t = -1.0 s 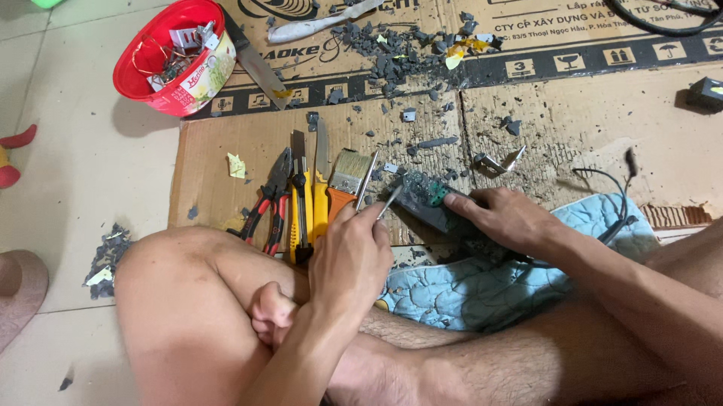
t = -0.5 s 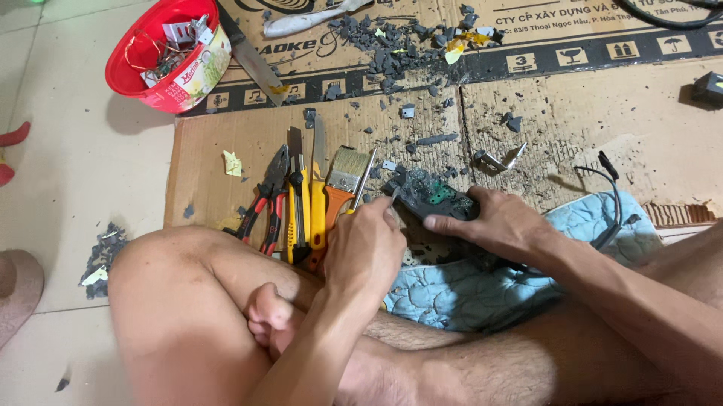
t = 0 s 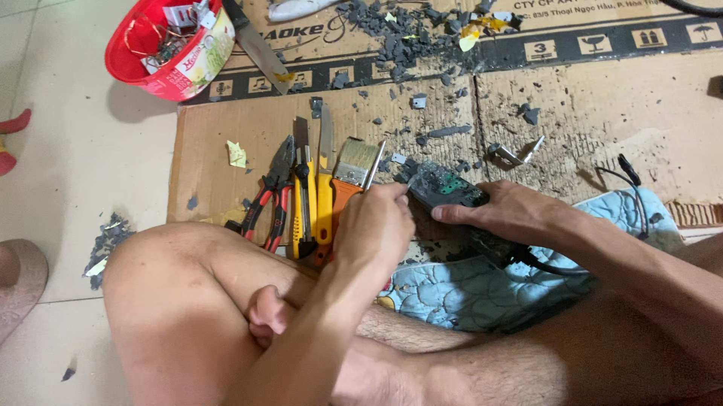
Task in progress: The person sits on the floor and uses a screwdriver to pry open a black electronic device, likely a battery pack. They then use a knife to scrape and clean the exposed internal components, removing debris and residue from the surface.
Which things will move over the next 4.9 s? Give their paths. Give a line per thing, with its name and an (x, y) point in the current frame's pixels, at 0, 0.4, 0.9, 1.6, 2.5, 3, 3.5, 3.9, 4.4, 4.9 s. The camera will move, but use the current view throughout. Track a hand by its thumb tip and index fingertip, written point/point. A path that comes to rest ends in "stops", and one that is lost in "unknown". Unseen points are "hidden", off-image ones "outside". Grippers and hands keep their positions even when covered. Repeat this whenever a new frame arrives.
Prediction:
thin metal screwdriver: (404, 189) (403, 182) hidden hidden hidden (416, 178) (416, 177) (413, 182) (415, 175) (416, 174)
left hand: (401, 197)/(410, 193) (401, 193)/(406, 191) (426, 200)/(416, 190) (413, 200)/(419, 198) (406, 190)/(409, 189) (413, 196)/(416, 190) (415, 196)/(416, 188) (422, 198)/(416, 188) (423, 200)/(416, 187) (415, 197)/(412, 188)
right hand: (420, 213)/(469, 207) (425, 206)/(475, 194) (418, 205)/(474, 192) (426, 206)/(470, 204) (427, 207)/(467, 209) (425, 205)/(470, 209) (426, 203)/(468, 205) (427, 205)/(471, 203) (424, 201)/(472, 198) (425, 199)/(477, 189)

